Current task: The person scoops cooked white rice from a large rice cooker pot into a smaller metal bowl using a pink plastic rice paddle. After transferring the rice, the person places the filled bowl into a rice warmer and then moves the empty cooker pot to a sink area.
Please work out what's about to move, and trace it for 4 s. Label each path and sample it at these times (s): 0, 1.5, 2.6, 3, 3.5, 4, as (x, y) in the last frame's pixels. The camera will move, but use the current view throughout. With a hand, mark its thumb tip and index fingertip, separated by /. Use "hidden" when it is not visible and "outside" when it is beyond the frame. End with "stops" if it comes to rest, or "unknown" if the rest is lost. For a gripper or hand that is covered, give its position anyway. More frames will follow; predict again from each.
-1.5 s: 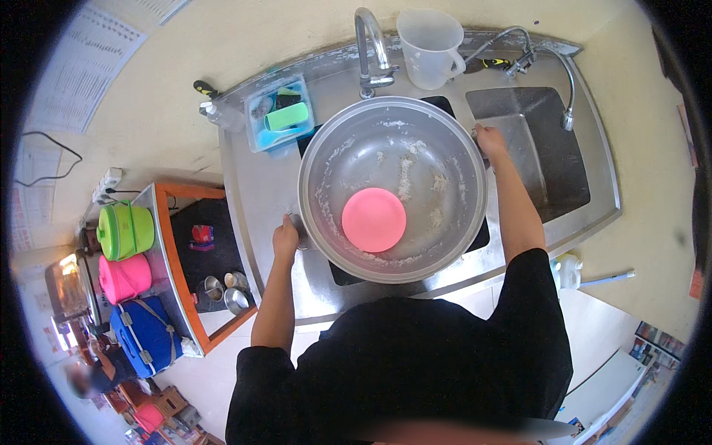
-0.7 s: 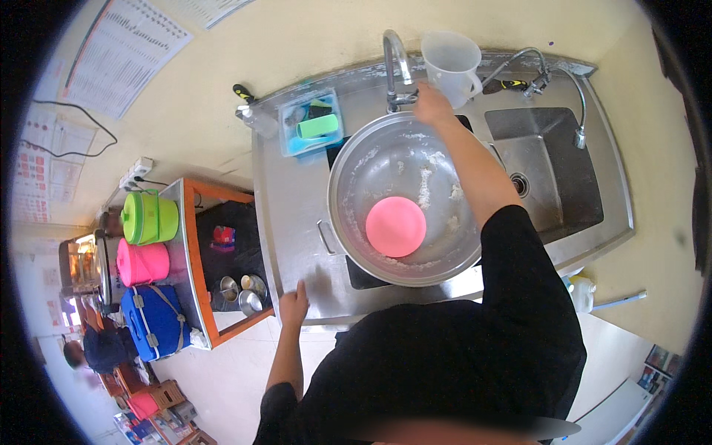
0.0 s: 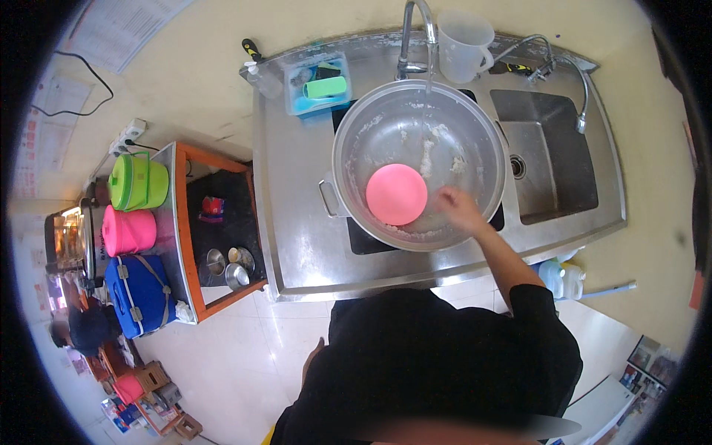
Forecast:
left hand: (318, 343)/(328, 359) (299, 385)/(304, 387) (203, 406)/(207, 404) (201, 383)/(207, 385) (176, 386)/(182, 387) (145, 370)/(149, 371)
right hand: (435, 199)/(435, 197) (281, 291)/(289, 289) (197, 297)/(202, 294) (165, 325)/(167, 320) (163, 323)/(166, 320) (152, 321)/(156, 318)

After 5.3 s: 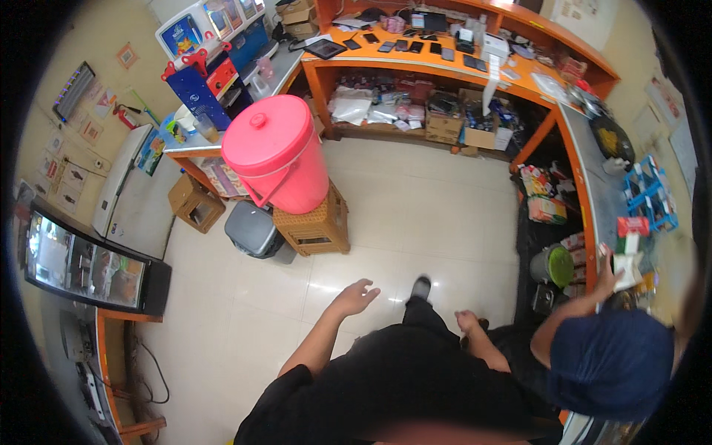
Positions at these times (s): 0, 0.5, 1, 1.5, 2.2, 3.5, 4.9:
black tablet: (325, 49) (325, 49) (325, 49) (325, 49) (325, 52) (353, 32) (346, 26)
stack of clear plastic cups: (259, 86) (259, 86) (259, 86) (259, 86) (259, 86) (259, 86) (280, 78)
left hand: (379, 289)/(369, 282) (304, 171)/(295, 165) (270, 76)/(258, 81) (263, 90)/(247, 111) (311, 63)/(323, 68) (258, 90)/(253, 99) (287, 74)/(268, 91)
right hand: (453, 314)/(455, 320) (443, 208)/(447, 213) (435, 182)/(438, 186) (415, 136)/(422, 139) (329, 48)/(337, 54) (361, 30)/(369, 33) (280, 71)/(276, 76)

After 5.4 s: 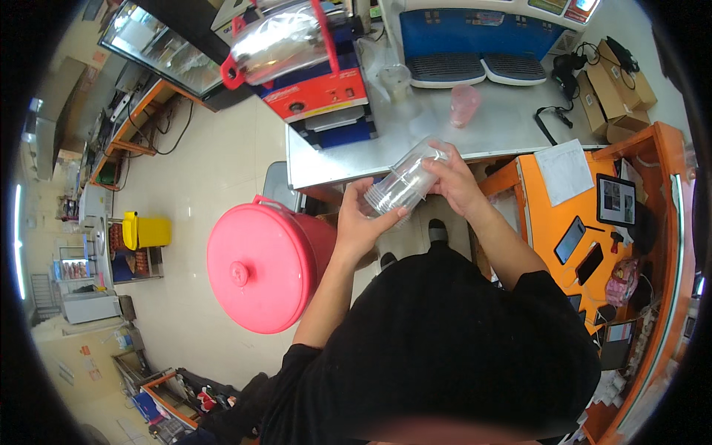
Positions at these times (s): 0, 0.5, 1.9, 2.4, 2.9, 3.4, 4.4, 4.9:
stack of clear plastic cups: (403, 184) (408, 173) (411, 124) stops
clear plastic cup: hidden hidden (479, 169) (414, 209) (260, 355) (230, 321) (233, 315) (237, 316)
pink ice bucket lid: (257, 268) (257, 268) (257, 268) (257, 268) (259, 269) (226, 263) (192, 238) (192, 238)
metal ice scoop: hidden hidden hidden hidden hidden hidden (256, 296) (312, 247)
left hand: (402, 209)/(370, 184) (400, 191)/(383, 181) (421, 143)/(393, 135) (436, 220)/(397, 196) (247, 347)/(253, 358) (217, 323)/(232, 315) (238, 300)/(223, 314) (245, 301)/(226, 314)
right hand: (431, 156)/(433, 142) (453, 149)/(471, 121) (500, 166)/(490, 158) (430, 194)/(416, 204) (254, 279)/(231, 279) (228, 240)/(217, 236) (247, 243)/(255, 224) (329, 262)/(337, 257)

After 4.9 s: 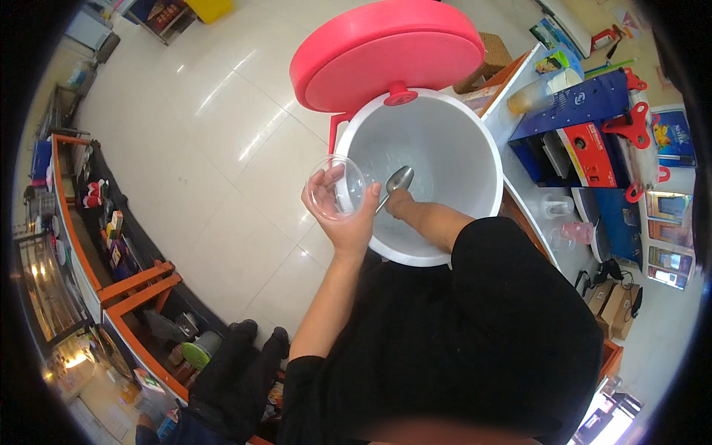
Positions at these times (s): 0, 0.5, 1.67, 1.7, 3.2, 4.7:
clear plastic cup: (337, 190) (333, 194) (340, 152) (338, 151) (315, 234) (375, 169)
metal ice scoop: (398, 180) (402, 176) (386, 216) (388, 218) (397, 217) hidden
left hand: (374, 188)/(320, 171) (374, 192)/(318, 173) (380, 167)/(337, 138) (379, 166)/(336, 138) (338, 254)/(302, 210) (395, 189)/(363, 149)
right hand: (384, 201)/(392, 204) (387, 201)/(392, 202) (416, 226)/(408, 217) (418, 230)/(410, 219) (406, 217)/(408, 210) (390, 185)/(393, 181)

